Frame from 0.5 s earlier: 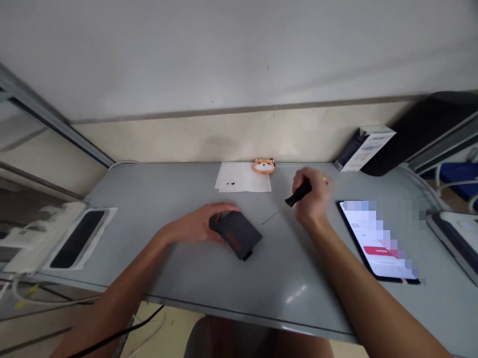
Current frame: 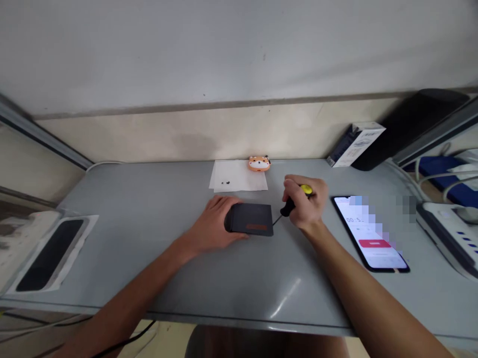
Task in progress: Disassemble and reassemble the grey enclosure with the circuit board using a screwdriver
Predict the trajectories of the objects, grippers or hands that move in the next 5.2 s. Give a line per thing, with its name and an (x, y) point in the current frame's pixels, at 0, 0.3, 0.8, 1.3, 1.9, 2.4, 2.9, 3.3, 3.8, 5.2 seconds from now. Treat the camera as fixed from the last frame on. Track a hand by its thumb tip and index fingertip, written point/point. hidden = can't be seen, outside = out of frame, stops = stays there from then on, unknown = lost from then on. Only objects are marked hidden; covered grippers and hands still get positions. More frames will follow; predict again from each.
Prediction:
black and yellow screwdriver: (288, 208) (306, 193) (247, 220) (258, 216) (258, 218) (287, 204) (277, 214) (263, 216) (254, 213) (265, 199)
grey enclosure cover with red lettering: (253, 219) (254, 217) (253, 216) (254, 215) (261, 218) (289, 219) (295, 217) stops
left hand: (247, 237)/(244, 207) (247, 239)/(245, 204) (244, 238)/(242, 203) (242, 235)/(238, 211) (230, 230)/(244, 206) (221, 222)/(235, 203) (212, 210)/(226, 198) (215, 205)/(227, 203) (216, 208)/(226, 208) (225, 217)/(225, 219)
right hand: (285, 182)/(291, 207) (327, 171)/(307, 192) (254, 199)/(257, 221) (268, 191)/(267, 216) (261, 195)/(271, 219) (291, 178)/(296, 203) (279, 183)/(287, 209) (265, 191)/(267, 217) (260, 190)/(255, 213) (282, 173)/(271, 191)

